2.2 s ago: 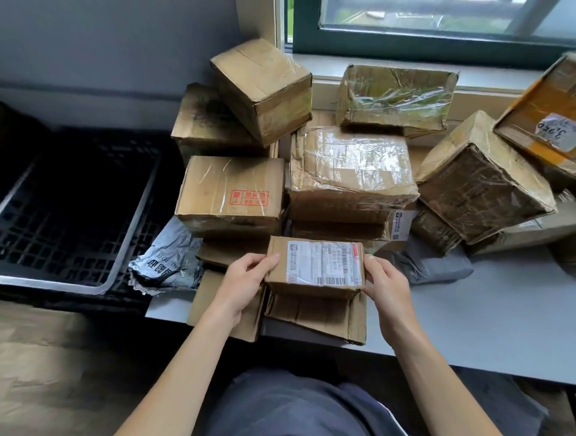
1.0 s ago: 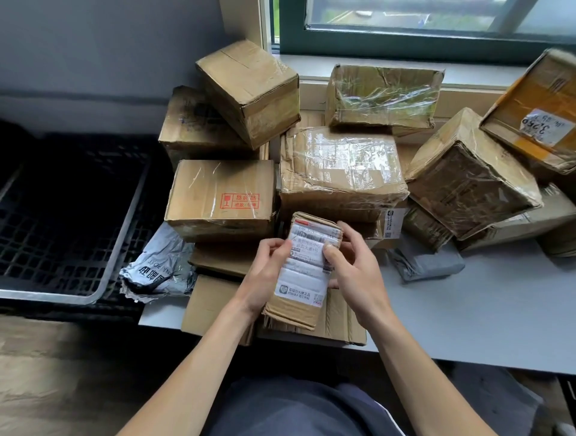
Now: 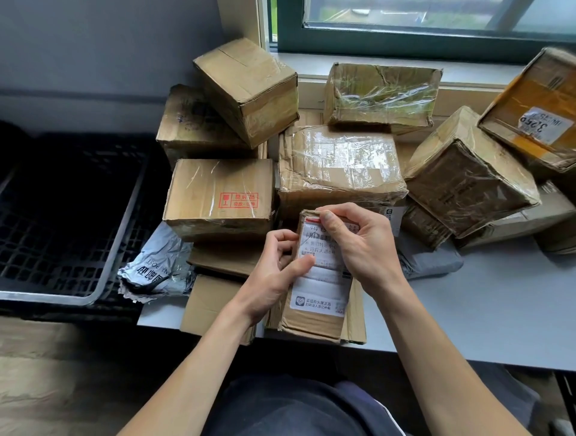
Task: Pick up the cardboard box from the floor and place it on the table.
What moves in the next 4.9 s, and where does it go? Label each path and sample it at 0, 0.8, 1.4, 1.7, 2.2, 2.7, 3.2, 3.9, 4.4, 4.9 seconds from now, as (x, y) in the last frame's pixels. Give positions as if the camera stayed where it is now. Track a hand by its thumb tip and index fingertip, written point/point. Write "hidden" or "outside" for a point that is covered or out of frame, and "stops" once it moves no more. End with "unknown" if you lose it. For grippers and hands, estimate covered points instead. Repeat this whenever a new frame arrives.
narrow cardboard box with white label: (320, 277) (295, 288) (197, 302) (129, 331) outside outside outside outside outside outside
left hand: (316, 258)/(298, 238) (297, 246)/(292, 246) (224, 264)/(237, 256) (160, 273)/(189, 269) outside/(16, 361) outside outside outside outside outside
right hand: (324, 215)/(318, 214) (306, 222)/(307, 221) (242, 237)/(249, 219) (179, 276)/(216, 244) outside/(12, 358) outside outside outside outside outside

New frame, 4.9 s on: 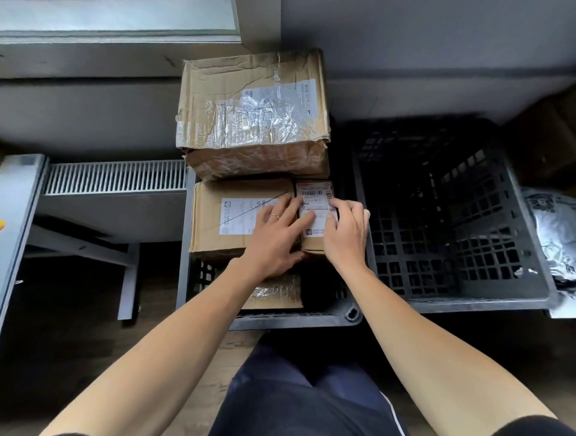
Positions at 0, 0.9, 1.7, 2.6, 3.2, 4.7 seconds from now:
narrow cardboard box with white label: (315, 216) (365, 252) hidden hidden hidden hidden
left hand: (301, 251)/(311, 210) (532, 290)/(525, 268) outside outside outside outside
right hand: (333, 214)/(331, 201) (545, 285)/(537, 268) outside outside outside outside

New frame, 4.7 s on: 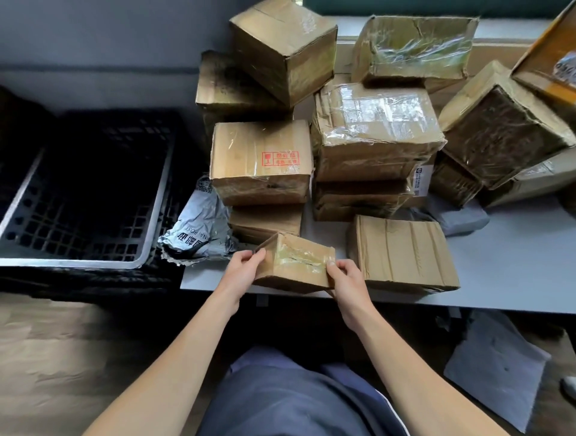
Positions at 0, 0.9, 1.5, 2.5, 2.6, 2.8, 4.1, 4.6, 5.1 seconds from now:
small taped cardboard box with white label: (293, 263) (295, 256) (301, 259) (294, 272) (292, 273) (291, 276) (295, 273) (311, 252) (309, 240)
left hand: (265, 247)/(261, 254) (280, 254)/(272, 257) (272, 259)/(278, 248) (261, 244)/(253, 263) (269, 254)/(252, 269) (267, 289)/(257, 281) (270, 227)/(283, 225) (279, 197)/(287, 199) (279, 194)/(284, 178)
right hand: (329, 261)/(325, 264) (333, 258)/(330, 251) (340, 259)/(327, 258) (325, 247)/(328, 266) (322, 260)/(328, 273) (322, 284)/(328, 287) (301, 236)/(304, 232) (322, 203)/(321, 202) (322, 184)/(328, 184)

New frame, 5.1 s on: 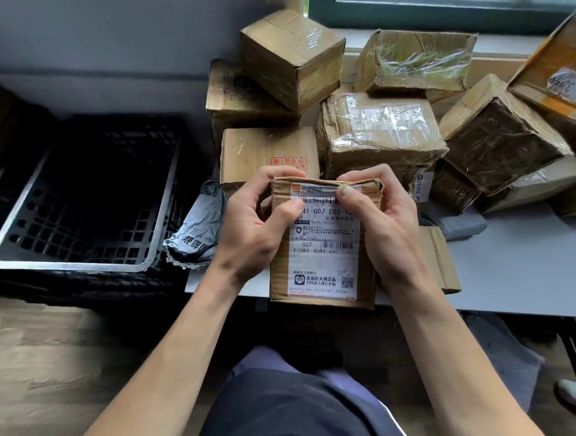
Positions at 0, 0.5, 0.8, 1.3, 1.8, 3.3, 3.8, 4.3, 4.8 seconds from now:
small taped cardboard box with white label: (324, 243) (311, 239) (251, 234) (106, 254) outside outside outside outside outside
left hand: (295, 198)/(300, 183) (285, 196)/(291, 176) (221, 173)/(247, 170) (118, 180)/(155, 189) outside outside outside outside outside
right hand: (338, 190)/(344, 189) (332, 187)/(333, 184) (283, 189)/(285, 187) (180, 198)/(182, 203) outside outside outside outside outside

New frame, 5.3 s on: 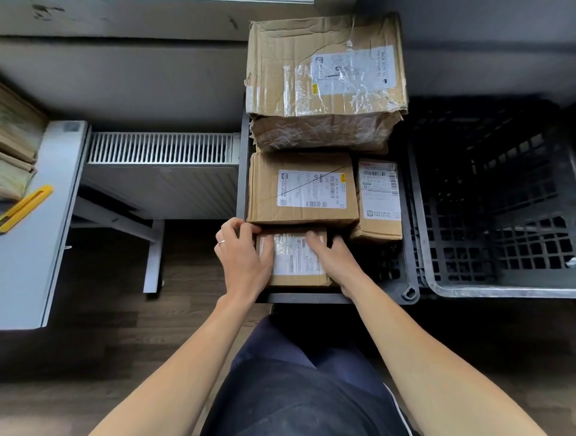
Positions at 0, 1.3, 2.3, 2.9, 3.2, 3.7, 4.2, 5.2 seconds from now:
left hand: (268, 237)/(258, 236) (279, 253)/(262, 234) (315, 275)/(321, 240) (355, 255)/(353, 254) (408, 247)/(414, 258) outside outside outside
right hand: (308, 229)/(323, 234) (294, 248)/(302, 257) (357, 243)/(361, 259) (364, 251)/(352, 255) (417, 239)/(403, 248) outside outside outside

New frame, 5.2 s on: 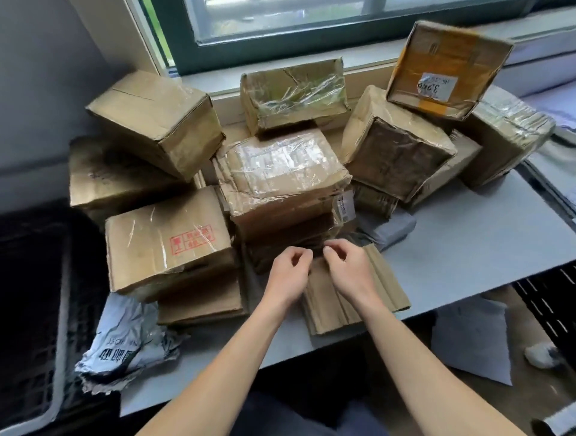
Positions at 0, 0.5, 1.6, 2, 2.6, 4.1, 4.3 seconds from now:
large worn cardboard box with dark taped end: (394, 147) (394, 147) (411, 108) (396, 129) (397, 129) (390, 131) (390, 131)
small ribbed cardboard box: (375, 201) (375, 201) (375, 201) (375, 201) (386, 196) (351, 265) (358, 263)
left hand: (309, 249)/(313, 251) (365, 220)/(366, 218) (404, 94)/(376, 91) (399, 150)/(375, 135) (389, 159)/(385, 151) (339, 273)/(333, 263) (353, 269)/(336, 256)
right hand: (328, 247)/(324, 241) (372, 213)/(362, 211) (444, 121)/(441, 99) (399, 178)/(397, 177) (396, 197)/(397, 192) (374, 260)/(370, 247) (375, 251)/(374, 243)

